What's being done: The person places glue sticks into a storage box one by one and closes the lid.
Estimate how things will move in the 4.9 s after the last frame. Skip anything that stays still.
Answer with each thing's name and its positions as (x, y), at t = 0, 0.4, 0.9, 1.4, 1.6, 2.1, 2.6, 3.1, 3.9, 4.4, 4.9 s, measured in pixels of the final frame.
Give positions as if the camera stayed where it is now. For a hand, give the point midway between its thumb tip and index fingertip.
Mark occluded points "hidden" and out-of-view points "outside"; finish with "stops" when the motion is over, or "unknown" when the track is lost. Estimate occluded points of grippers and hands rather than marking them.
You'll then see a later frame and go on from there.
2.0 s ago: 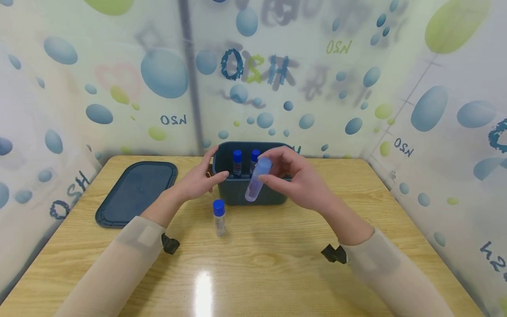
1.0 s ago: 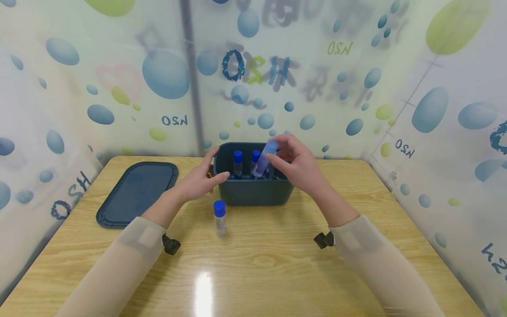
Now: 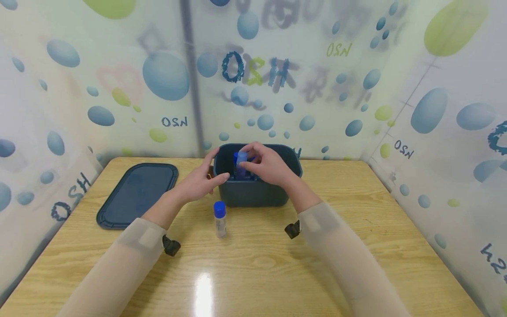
right hand: (236, 159) (236, 169) (236, 170) (235, 167) (234, 166) (240, 152) (235, 166) (231, 186) (215, 212) (215, 211) (223, 207)

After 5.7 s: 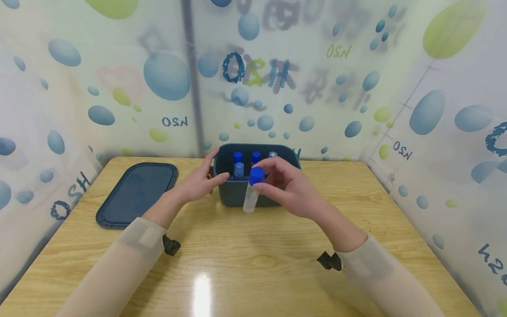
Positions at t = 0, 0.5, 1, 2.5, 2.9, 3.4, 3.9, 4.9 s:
clear glue stick with dark blue cap: (253, 189) (272, 168) (283, 155) (260, 165) (259, 168) stops
right hand: (252, 180) (273, 154) (284, 143) (256, 156) (255, 165) stops

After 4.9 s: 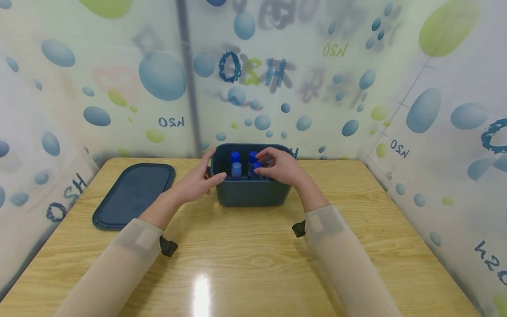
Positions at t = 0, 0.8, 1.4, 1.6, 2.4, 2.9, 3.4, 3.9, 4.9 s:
left hand: (216, 161) (216, 161) (216, 161) (216, 161) (217, 161) (214, 159) (201, 165) (186, 175) (108, 194)
right hand: (252, 165) (263, 146) (285, 159) (288, 162) stops

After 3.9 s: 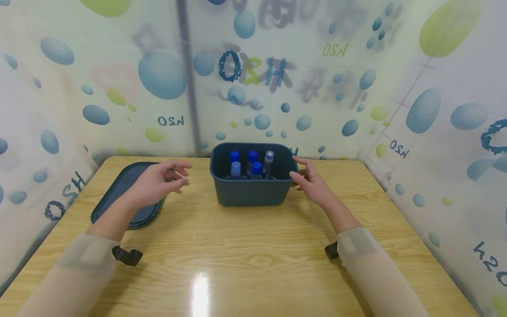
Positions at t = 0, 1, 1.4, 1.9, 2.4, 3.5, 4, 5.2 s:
dark blue box lid: (124, 189) (124, 189) (124, 189) (124, 189) (134, 197) (141, 190) (149, 182) (180, 157)
left hand: (185, 174) (107, 193) (96, 203) (93, 205) (92, 204) (107, 196) (113, 186) (141, 155)

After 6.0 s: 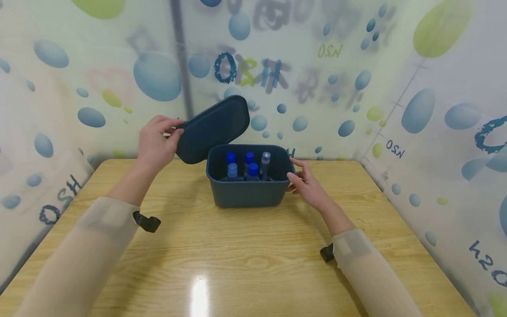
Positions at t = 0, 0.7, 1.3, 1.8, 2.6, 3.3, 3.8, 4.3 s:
dark blue box lid: (212, 129) (228, 122) (241, 127) (253, 137) (250, 151) (250, 159) stops
left hand: (180, 125) (195, 116) (209, 120) (222, 134) (221, 162) (218, 177) (218, 184) (211, 161)
right hand: (285, 166) (285, 166) (294, 139) (286, 131) (282, 160) (281, 175) (282, 180) (283, 163)

